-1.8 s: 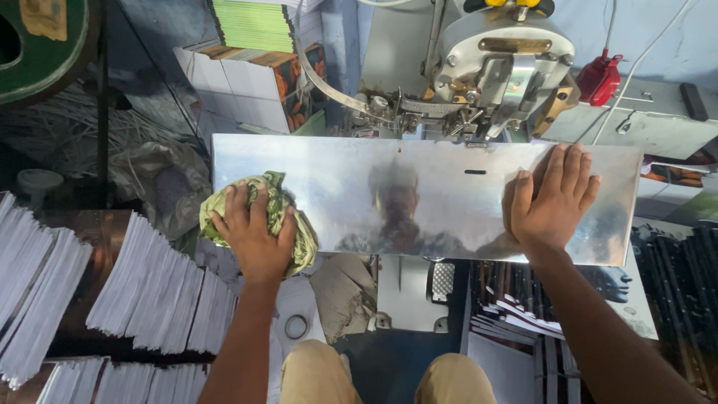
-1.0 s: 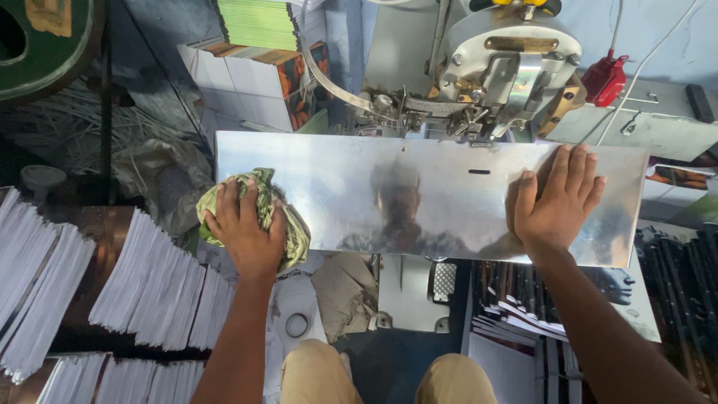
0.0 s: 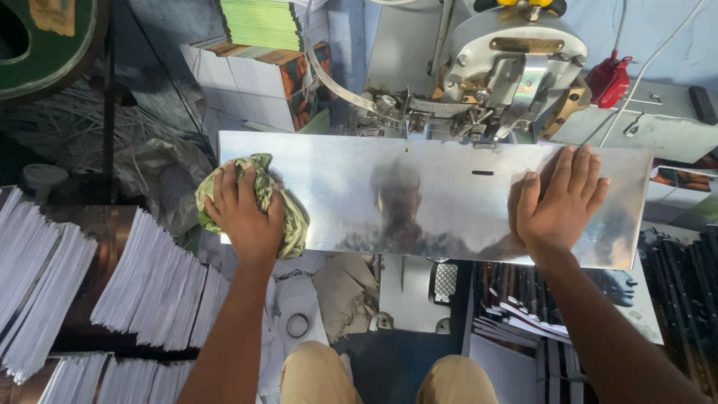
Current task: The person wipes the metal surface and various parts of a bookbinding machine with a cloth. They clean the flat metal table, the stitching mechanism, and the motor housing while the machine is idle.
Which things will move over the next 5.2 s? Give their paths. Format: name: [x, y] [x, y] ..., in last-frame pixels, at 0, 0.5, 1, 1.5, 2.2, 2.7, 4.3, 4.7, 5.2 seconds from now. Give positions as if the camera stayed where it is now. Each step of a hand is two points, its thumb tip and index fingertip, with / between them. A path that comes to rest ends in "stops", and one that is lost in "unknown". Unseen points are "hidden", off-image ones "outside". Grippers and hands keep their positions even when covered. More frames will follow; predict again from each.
crumpled green cloth: [254, 205] [252, 198] [251, 188] [252, 178] [256, 174] [265, 172] [297, 174] [302, 175] [307, 176]
left hand: [274, 190]/[251, 167] [274, 184]/[251, 161] [272, 175]/[249, 150] [273, 163]/[247, 139] [279, 155]/[253, 132] [296, 153]/[269, 130] [329, 157]/[305, 131] [335, 160]/[312, 131] [343, 162]/[318, 132]

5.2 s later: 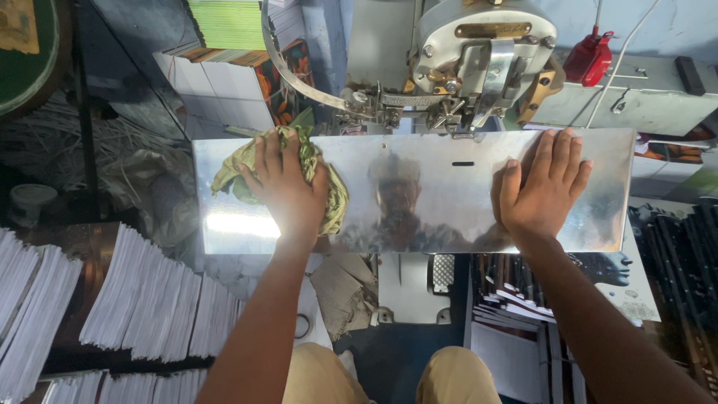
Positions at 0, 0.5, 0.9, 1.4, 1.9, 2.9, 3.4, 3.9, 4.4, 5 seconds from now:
crumpled green cloth: [284, 180] [292, 179] [299, 178] [305, 178] [310, 180] [322, 181] [329, 181] [338, 182] [350, 184] [368, 185]
left hand: [319, 163]/[291, 134] [328, 163]/[302, 133] [336, 165]/[310, 134] [341, 167]/[315, 135] [347, 168]/[320, 135] [360, 170]/[335, 138] [366, 172]/[342, 138] [378, 174]/[355, 141] [391, 177]/[369, 142] [411, 182]/[392, 144]
right hand: [513, 164]/[551, 133] [514, 164]/[551, 132] [514, 164]/[552, 133] [514, 164]/[552, 133] [513, 164]/[552, 133] [514, 165]/[552, 133] [514, 165]/[552, 134] [514, 165]/[535, 133] stops

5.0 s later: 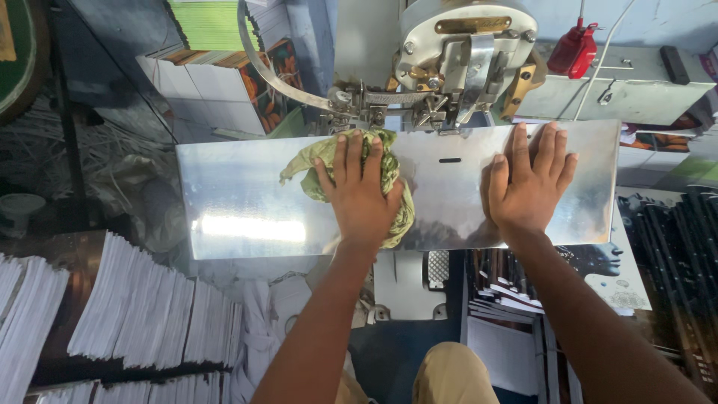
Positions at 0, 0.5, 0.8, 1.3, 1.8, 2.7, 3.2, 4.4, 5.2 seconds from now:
crumpled green cloth: [355, 185] [361, 186] [367, 186] [376, 185] [380, 185] [394, 184] [394, 181] [393, 183] [401, 180]
left hand: [398, 181]/[377, 142] [406, 182]/[385, 144] [413, 184]/[392, 144] [420, 183]/[401, 143] [427, 184]/[406, 144] [443, 186]/[421, 142] [445, 176]/[418, 135] [425, 201]/[392, 141] [411, 200]/[398, 167]
right hand: [500, 160]/[519, 127] [499, 161]/[519, 127] [500, 162]/[521, 128] [500, 162]/[522, 128] [500, 161]/[519, 129] [483, 168]/[500, 139] [449, 173]/[452, 151] [407, 195]/[410, 157] [414, 202]/[392, 166]

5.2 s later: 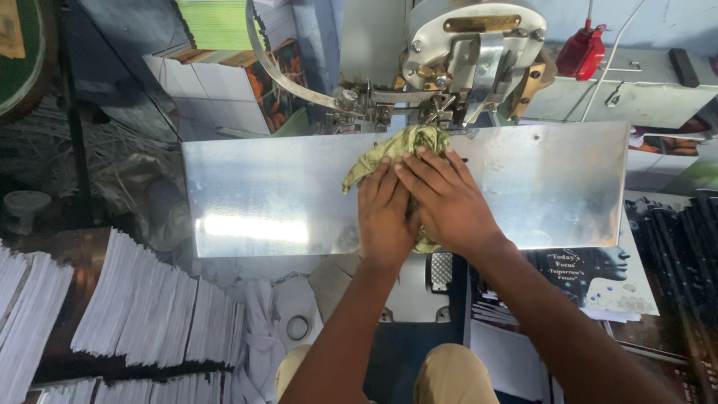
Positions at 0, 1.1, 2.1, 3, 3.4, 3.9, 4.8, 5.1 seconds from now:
crumpled green cloth: [409, 181] [423, 182] [452, 179] [471, 179] [485, 179] [496, 178] [522, 177] [532, 176]
left hand: [419, 201]/[407, 168] [432, 234]/[418, 172] [442, 234]/[426, 178] [439, 232]/[429, 183] stops
right hand: [423, 203]/[401, 167] [424, 197]/[425, 151] [452, 188]/[460, 147] [470, 187]/[481, 147] [479, 187]/[492, 146] [492, 185]/[506, 144] [519, 182]/[536, 144] [527, 180]/[545, 144]

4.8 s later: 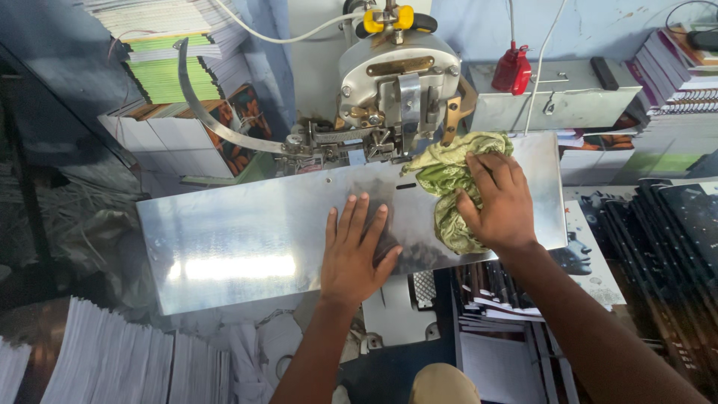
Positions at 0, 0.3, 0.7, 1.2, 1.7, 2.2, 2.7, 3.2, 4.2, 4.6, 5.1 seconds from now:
crumpled green cloth: [463, 189] [472, 187] [487, 181] [498, 175] [503, 167] [498, 168] [499, 168] [500, 162] [498, 153] [496, 151] [490, 153]
left hand: [397, 249]/[381, 207] [397, 249]/[382, 207] [397, 249]/[382, 207] [397, 249]/[382, 208] [397, 250]/[382, 208] [396, 250]/[380, 208] [397, 250]/[381, 209] [396, 250]/[381, 207] [395, 241]/[381, 204] [391, 232]/[382, 196] [393, 232]/[386, 195]
right hand: [462, 193]/[471, 157] [468, 190]/[479, 155] [481, 184]/[493, 149] [492, 176]/[504, 142] [501, 166]/[512, 134] [502, 147]/[510, 131] [499, 128]/[507, 143] [495, 124]/[505, 133] [483, 135]/[486, 135] [483, 133]/[490, 136] [471, 133]/[483, 135]

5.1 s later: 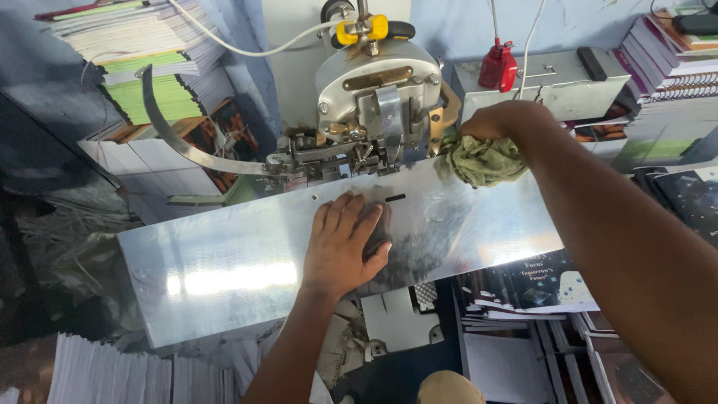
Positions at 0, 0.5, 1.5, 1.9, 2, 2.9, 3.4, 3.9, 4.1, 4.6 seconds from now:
crumpled green cloth: [482, 155] hidden hidden hidden hidden [488, 152] [467, 167] [451, 172] [448, 176] [445, 181]

